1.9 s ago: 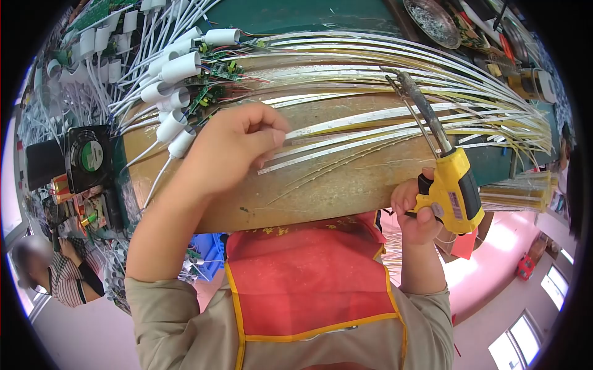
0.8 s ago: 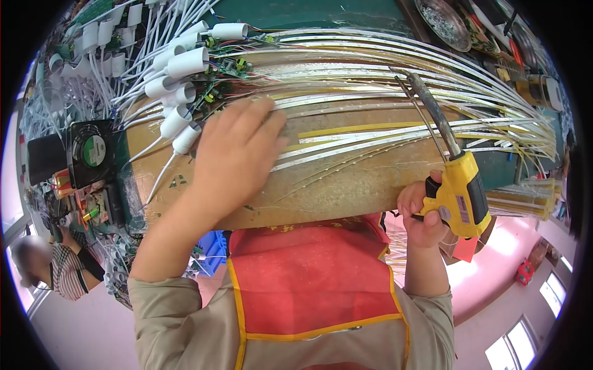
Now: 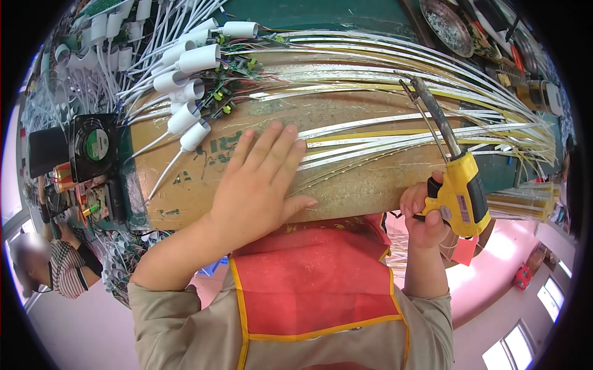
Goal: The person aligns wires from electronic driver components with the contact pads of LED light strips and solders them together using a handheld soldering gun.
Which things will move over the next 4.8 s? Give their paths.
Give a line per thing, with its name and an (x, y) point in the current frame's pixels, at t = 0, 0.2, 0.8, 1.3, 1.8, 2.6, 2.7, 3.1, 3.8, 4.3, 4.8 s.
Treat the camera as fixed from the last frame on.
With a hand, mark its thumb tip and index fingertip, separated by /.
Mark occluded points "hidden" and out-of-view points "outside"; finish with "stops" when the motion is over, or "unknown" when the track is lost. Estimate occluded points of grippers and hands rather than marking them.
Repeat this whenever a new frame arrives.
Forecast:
yellow soldering gun: (461, 185) (461, 185) (461, 184) (462, 186) (454, 179) (462, 177) (461, 178) (457, 179) (386, 185) (385, 183) (382, 179)
white LED strip: (385, 119) (372, 105) (389, 108) (390, 116) (379, 118) stops
LED driver with white cap and cable: hidden hidden hidden hidden hidden (210, 127) (227, 155) hidden hidden (194, 160) hidden
left hand: (304, 202)/(301, 144) (300, 197)/(300, 140) (306, 182)/(305, 127) (303, 203)/(308, 149) outside (138, 146)/(131, 137) (157, 174)/(151, 164) (231, 171)/(234, 145) (258, 125)/(261, 117) (263, 134)/(277, 117) (260, 125)/(262, 120)
right hand: (433, 217)/(432, 165) (433, 218)/(431, 165) (433, 218)/(430, 166) (433, 219)/(430, 167) (427, 216)/(422, 164) (436, 213)/(430, 162) (435, 213)/(428, 163) (429, 214)/(425, 163) (358, 227)/(365, 222) (361, 227)/(365, 220) (359, 220)/(362, 212)

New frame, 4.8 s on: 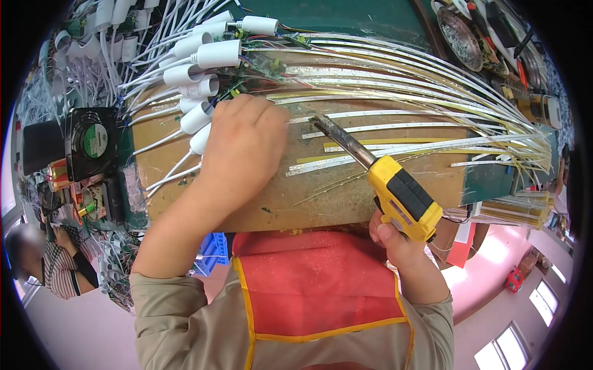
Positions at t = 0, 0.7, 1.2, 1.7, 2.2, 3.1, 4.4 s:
yellow soldering gun: (396, 187) (397, 188) (398, 188) (388, 187) (395, 182) (389, 173) (382, 173)
left hand: (279, 127)/(281, 123) (277, 128)/(278, 125) (276, 125)/(275, 122) (276, 125)/(276, 122) (277, 118)/(276, 115) (275, 111)/(272, 112) (276, 108)/(272, 107)
right hand: (372, 226)/(375, 218) (373, 227)/(376, 217) (374, 234)/(377, 191) (362, 231)/(367, 204) (368, 228)/(372, 189) (364, 217)/(369, 183) (358, 218)/(363, 198)

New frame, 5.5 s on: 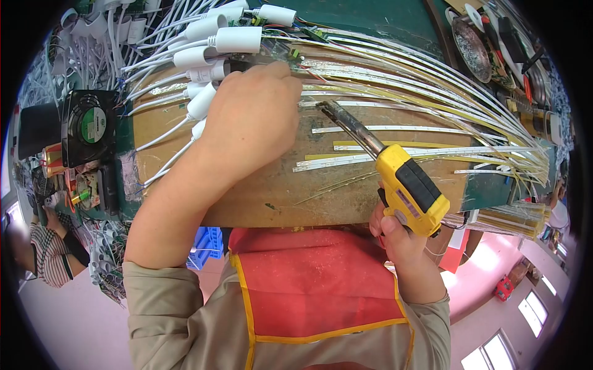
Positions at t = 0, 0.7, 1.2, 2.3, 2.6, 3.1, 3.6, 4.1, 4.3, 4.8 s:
left hand: (285, 102)/(284, 101) (289, 101)/(284, 100) (276, 127)/(274, 107) (271, 120)/(270, 116) (276, 119)/(282, 113) (280, 109)/(285, 96) (284, 109)/(289, 102) (292, 109)/(286, 105) (291, 109)/(285, 105) (282, 114)/(290, 103)

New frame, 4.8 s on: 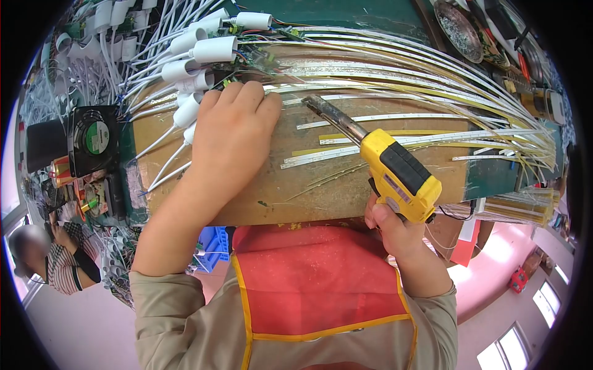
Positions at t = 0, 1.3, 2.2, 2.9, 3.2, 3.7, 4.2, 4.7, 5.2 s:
yellow soldering gun: (390, 164) (388, 163) (391, 163) (383, 155) (380, 155) (391, 158) (395, 168) stops
left hand: (265, 113)/(272, 102) (269, 110)/(268, 102) (268, 104)/(271, 97) (271, 100)/(268, 95) stops
right hand: (371, 207)/(375, 170) (368, 208)/(373, 184) (372, 207)/(376, 169) (364, 201)/(364, 173) (362, 201)/(363, 175) (367, 207)/(369, 166) (369, 215)/(374, 173) stops

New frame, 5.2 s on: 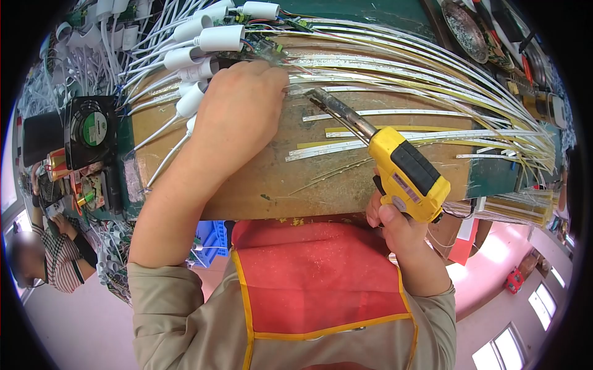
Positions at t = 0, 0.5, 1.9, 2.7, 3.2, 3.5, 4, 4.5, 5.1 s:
yellow soldering gun: (399, 163) (402, 163) (385, 158) (432, 171) (426, 177) (424, 177) (422, 177) (419, 176) (420, 181)
LED driver with white cap and cable: (192, 125) (191, 126) (193, 125) (193, 125) (193, 125) (194, 125) (193, 125) (228, 149) (228, 149)
left hand: (278, 91)/(275, 84) (281, 92)/(282, 83) (273, 95)/(273, 91) (273, 95)/(273, 92) (273, 97)/(275, 93) (274, 97)/(275, 93) (274, 98)/(276, 93) outside outside
right hand: (374, 209)/(378, 168) (375, 210)/(379, 167) (359, 204)/(366, 172) (397, 210)/(401, 163) (387, 210)/(390, 204) (385, 210)/(388, 201) (383, 209)/(387, 200) (380, 211)/(385, 203) (386, 211)/(390, 199)

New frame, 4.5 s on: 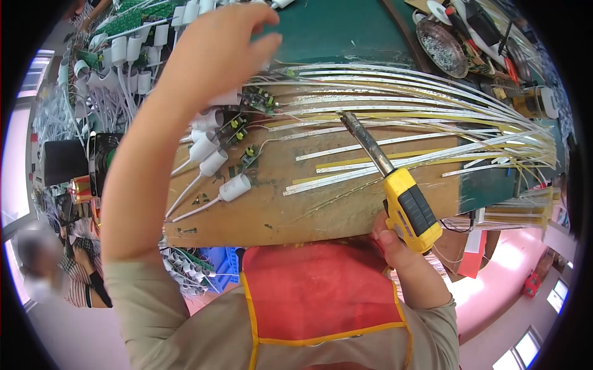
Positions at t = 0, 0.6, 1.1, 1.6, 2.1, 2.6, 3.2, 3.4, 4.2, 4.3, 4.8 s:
yellow soldering gun: (406, 199) (408, 203) (413, 197) (420, 190) (421, 189) (418, 191) (387, 222) (387, 215) stops
white LED strip: (371, 124) (371, 124) (371, 124) (371, 124) (358, 121) (351, 122) stops
LED driver with white cap and cable: (235, 188) (235, 188) (235, 188) (235, 188) (206, 156) (219, 164) stops
LED driver with white cap and cable: hidden hidden hidden (201, 212) (191, 200) (187, 218) stops
left hand: (269, 41)/(265, 25) outside unknown

